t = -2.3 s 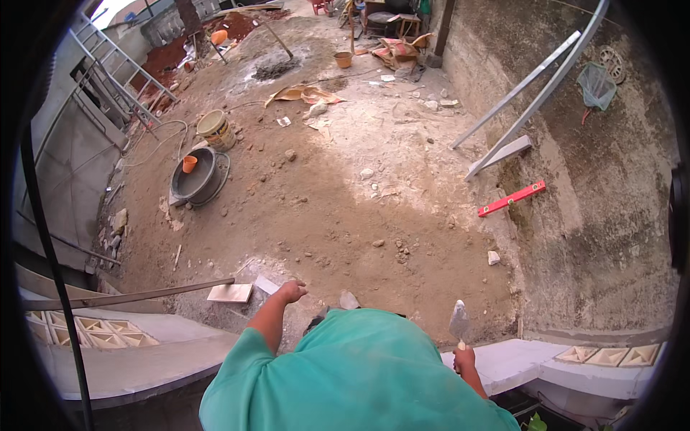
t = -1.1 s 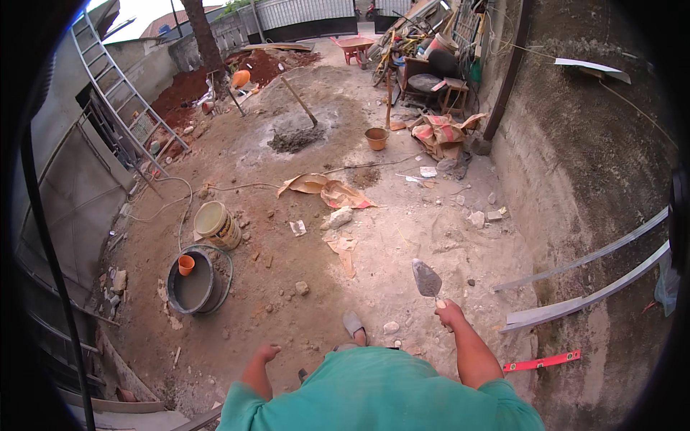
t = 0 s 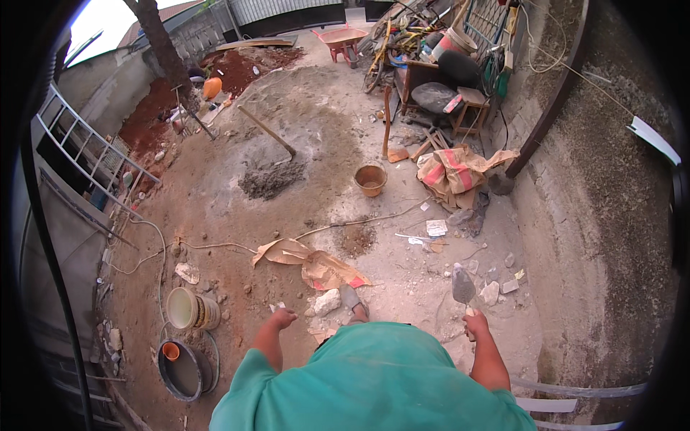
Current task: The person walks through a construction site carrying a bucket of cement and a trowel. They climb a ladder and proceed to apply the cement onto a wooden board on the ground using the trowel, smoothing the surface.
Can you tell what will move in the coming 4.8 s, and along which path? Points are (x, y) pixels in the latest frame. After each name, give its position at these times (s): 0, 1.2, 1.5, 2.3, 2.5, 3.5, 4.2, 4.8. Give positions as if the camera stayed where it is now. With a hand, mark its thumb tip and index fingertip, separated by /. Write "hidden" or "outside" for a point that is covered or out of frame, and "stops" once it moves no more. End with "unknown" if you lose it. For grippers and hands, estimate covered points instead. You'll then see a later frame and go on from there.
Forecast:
steel trowel with pale handle: (464, 290) (423, 162) (441, 224) (429, 191) (436, 188) (366, 129) (305, 121) (256, 140)
orange cement-stained bucket: (371, 180) (371, 180) (371, 185) (329, 179) (298, 180) (273, 227) (286, 252) (252, 257)
left hand: (298, 317)/(295, 313) (349, 176)/(346, 176) (369, 173)/(365, 167) (327, 159)/(324, 164) (299, 160)/(297, 163) (257, 218)/(261, 219) (270, 239)/(273, 245) (231, 247)/(233, 249)
right hand: (464, 318)/(467, 316) (431, 176)/(434, 175) (445, 231)/(450, 232) (435, 201)/(439, 202) (441, 198)/(444, 200) (376, 137)/(379, 137) (317, 119)/(319, 119) (266, 138)/(270, 137)

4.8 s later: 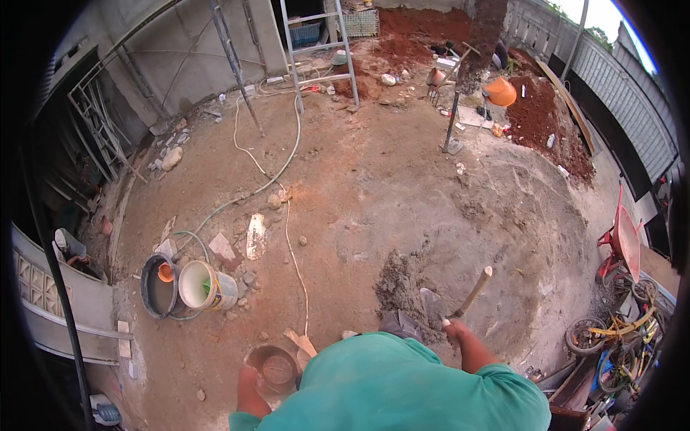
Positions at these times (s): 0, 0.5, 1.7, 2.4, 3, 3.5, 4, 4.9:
steel trowel with pale handle: (434, 308) (405, 267) (292, 176) (238, 128) (189, 154) (205, 154) (177, 145) (133, 156)
orange cement-stained bucket: (272, 370) (229, 290) (167, 219) (136, 202) (126, 215) (121, 212) (112, 206) (92, 194)
left hand: (254, 369)/(256, 366) (209, 308)/(213, 311) (167, 236)/(167, 238) (156, 232)/(155, 230) (134, 249)/(134, 252) (126, 245)/(127, 250) (124, 240)/(125, 242) (107, 227)/(107, 227)
right hand: (440, 331)/(444, 332) (406, 281)/(414, 284) (295, 188)/(301, 189) (248, 129)/(252, 126) (194, 152)/(200, 151) (207, 156)/(211, 159) (180, 144)/(184, 143) (137, 152)/(139, 150)

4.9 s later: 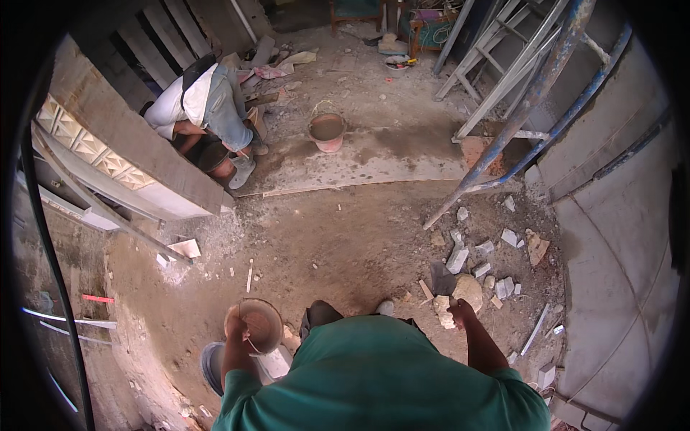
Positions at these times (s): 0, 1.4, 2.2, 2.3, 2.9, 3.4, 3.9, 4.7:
steel trowel with pale handle: (443, 283) (427, 207) (437, 139) (452, 133) (541, 63) (568, 47) (564, 41) (561, 34)
orange cement-stained bucket: (254, 326) (441, 83) (459, 63) (459, 63) (459, 63) hidden hidden hidden
folding aluminum stepladder: (507, 62) (507, 62) (507, 62) (507, 62) (507, 62) (537, 12) (540, 20) (537, 16)
left hand: (246, 327)/(247, 326) (409, 121)/(408, 122) (404, 85)/(408, 88) (399, 77)/(401, 79) (440, 38)/(439, 39) (511, 7)/(510, 5) (518, 10)/(517, 13) (510, 6)/(510, 8)
right hand: (446, 310)/(452, 308) (410, 214)/(417, 222) (420, 139)/(421, 145) (430, 133)/(433, 138) (515, 64)/(519, 66) (548, 48)/(553, 51) (546, 45)/(549, 47) (541, 38)/(545, 41)

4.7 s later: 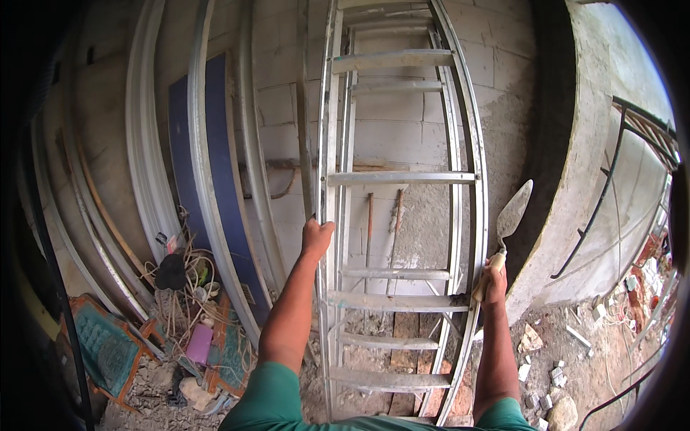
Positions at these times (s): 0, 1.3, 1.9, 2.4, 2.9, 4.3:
steel trowel with pale handle: (511, 218) hidden (503, 271) (481, 249) (341, 227) (436, 390)
folding aluminum stepladder: (403, 199) (382, 288) (376, 318) (334, 318) (241, 217) (245, 185)
left hand: (329, 224)/(328, 226) (281, 291)/(273, 268) (276, 299)/(273, 290) (207, 285)/(201, 263) (169, 273)/(162, 262) (189, 244)/(183, 240)
right hand: (488, 268)/(488, 259) (538, 268)/(527, 258) (504, 260)/(495, 248) (473, 238)/(466, 231) (327, 224)/(330, 216) (414, 402)/(433, 395)

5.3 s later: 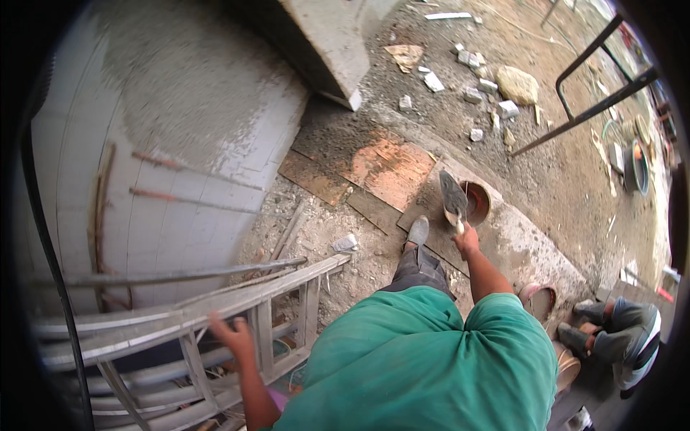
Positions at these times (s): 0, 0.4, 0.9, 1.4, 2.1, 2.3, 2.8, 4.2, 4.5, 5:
steel trowel with pale handle: (454, 199) (463, 170) (461, 176) (446, 154) (415, 117) (422, 136) (428, 142) (368, 167) (355, 158) (374, 145)
orange cement-stained bucket: (471, 204) (471, 204) (467, 202) (423, 182) (393, 143) (394, 133) stops
left hand: (240, 323)/(218, 314) (351, 275)/(341, 276) (322, 265)/(316, 267) (325, 259)/(319, 259) (316, 219)/(313, 220) (331, 203)/(328, 203) (340, 214)/(338, 215) (368, 213)/(371, 214) stops
right hand: (453, 238)/(461, 227) (453, 202)/(466, 193) (445, 199)/(453, 198) (429, 184)/(437, 182) (395, 140)/(401, 138) (400, 158)/(407, 156) (414, 168)/(423, 164) (374, 182)/(379, 178) (356, 167)/(359, 162) (372, 165)/(377, 165)

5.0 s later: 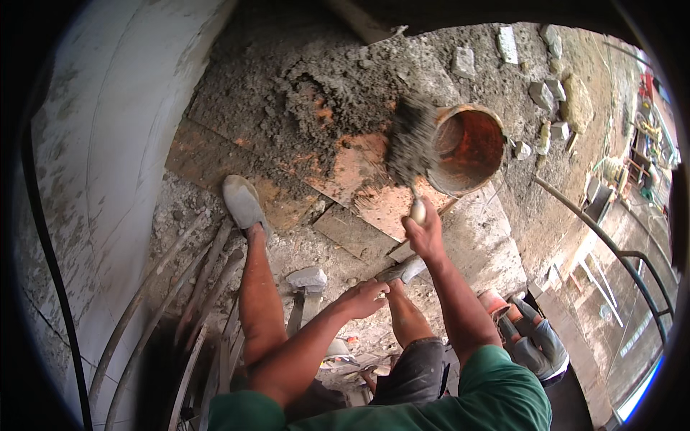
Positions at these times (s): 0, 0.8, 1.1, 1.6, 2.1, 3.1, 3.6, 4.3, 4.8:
steel trowel with pale handle: (411, 156) (371, 198) (318, 139) (315, 123) (482, 178) (299, 123) (304, 120) (448, 157) (279, 102)
right hand: (406, 217)/(411, 212) (387, 234)/(397, 229) (317, 154)/(329, 151) (322, 157)/(334, 154) (451, 226)/(461, 222) (300, 135)/(312, 131) (329, 165)/(342, 162) (429, 213)/(443, 202) (292, 107)/(306, 102)

